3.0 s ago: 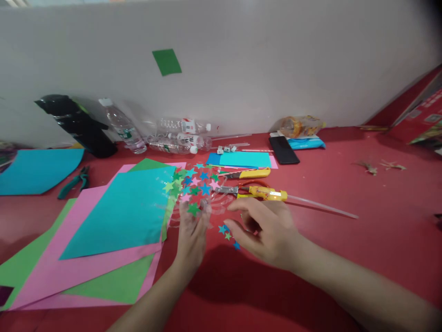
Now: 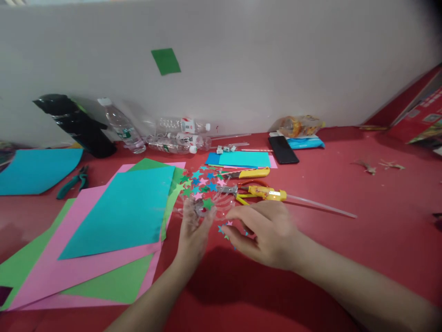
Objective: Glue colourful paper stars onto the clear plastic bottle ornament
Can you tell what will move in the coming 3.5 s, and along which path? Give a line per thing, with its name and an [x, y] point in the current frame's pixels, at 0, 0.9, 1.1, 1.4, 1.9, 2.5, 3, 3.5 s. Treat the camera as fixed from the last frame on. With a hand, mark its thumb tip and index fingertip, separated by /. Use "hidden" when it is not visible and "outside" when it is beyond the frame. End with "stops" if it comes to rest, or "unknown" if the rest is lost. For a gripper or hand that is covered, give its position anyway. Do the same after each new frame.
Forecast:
clear plastic bottle ornament with colourful stars: [200, 195] [199, 203] [199, 205] [201, 202] [206, 195] [213, 191] stops
right hand: [228, 226]/[229, 224] [239, 196]/[234, 194] [237, 201]/[231, 200] [237, 201]/[231, 200] [233, 207]/[222, 202] [250, 191]/[245, 193] [243, 205]/[233, 198] [237, 208]/[230, 201]

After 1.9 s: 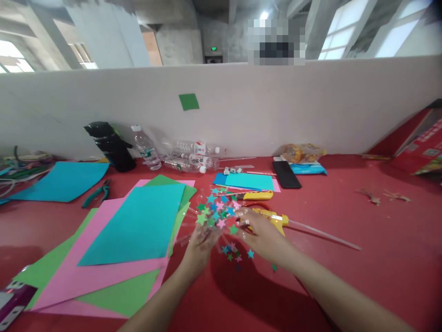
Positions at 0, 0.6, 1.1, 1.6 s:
left hand: [215, 222]/[214, 217] [230, 228]/[226, 220] [231, 230]/[225, 220] [231, 233]/[224, 220]
right hand: [238, 227]/[229, 222] [254, 215]/[249, 216] [247, 227]/[239, 220] [242, 229]/[236, 222]

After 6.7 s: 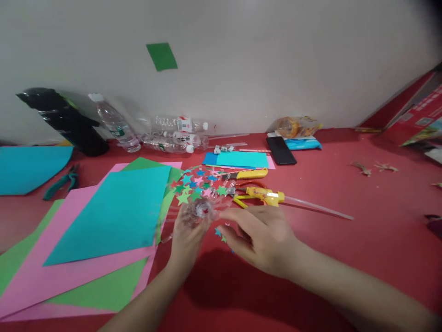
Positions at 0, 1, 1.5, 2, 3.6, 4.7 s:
right hand: [226, 225]/[222, 220] [232, 215]/[223, 203] [232, 212]/[229, 214] [233, 210]/[230, 213] [228, 226]/[223, 227] [230, 223]/[217, 214]

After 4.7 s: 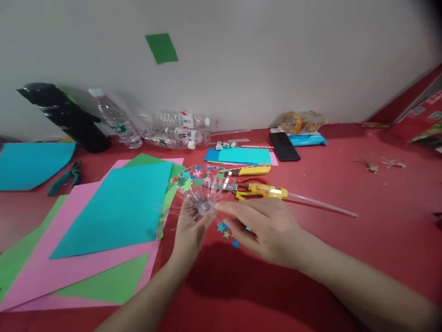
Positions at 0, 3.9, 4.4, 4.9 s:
right hand: [232, 219]/[219, 210] [233, 214]/[224, 211] [246, 204]/[236, 194] [243, 204]/[232, 203]

